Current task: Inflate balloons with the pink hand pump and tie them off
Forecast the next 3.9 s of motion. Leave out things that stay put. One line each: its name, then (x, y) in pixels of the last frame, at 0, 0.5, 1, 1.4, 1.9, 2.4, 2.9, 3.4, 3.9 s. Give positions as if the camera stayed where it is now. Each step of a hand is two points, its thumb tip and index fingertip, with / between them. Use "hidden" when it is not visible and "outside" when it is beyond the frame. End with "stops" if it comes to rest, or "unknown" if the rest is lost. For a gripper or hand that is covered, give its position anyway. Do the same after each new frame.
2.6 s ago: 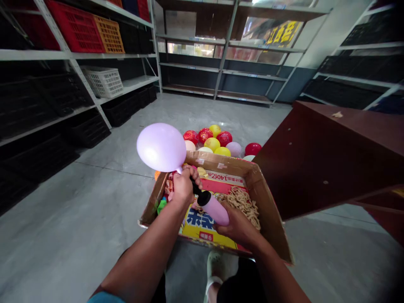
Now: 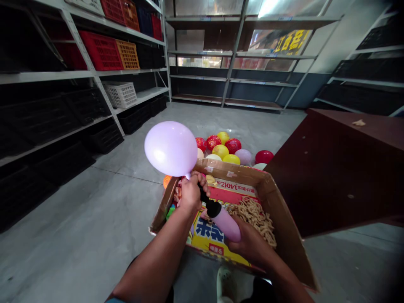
lavender balloon: (171, 148) (128, 149) (178, 150) (135, 143) (180, 146) (130, 143) (177, 145) (142, 152) (155, 143)
pink hand pump: (223, 219) (231, 226) (223, 219) (230, 224) (223, 218) (230, 225) (224, 220) (229, 223) (229, 223)
left hand: (202, 177)/(198, 180) (183, 167)/(178, 171) (205, 180)/(202, 183) (182, 167)/(178, 171) (204, 178)/(202, 181) (183, 168)/(178, 171) (203, 177)/(200, 181) (191, 172)/(187, 176) (193, 172)/(189, 176)
right hand: (229, 241)/(224, 225) (240, 246)/(234, 234) (229, 240)/(224, 223) (240, 246)/(233, 232) (228, 238)/(225, 221) (239, 245)/(233, 232) (231, 241)/(226, 227) (238, 244)/(231, 229) (238, 245)/(230, 231)

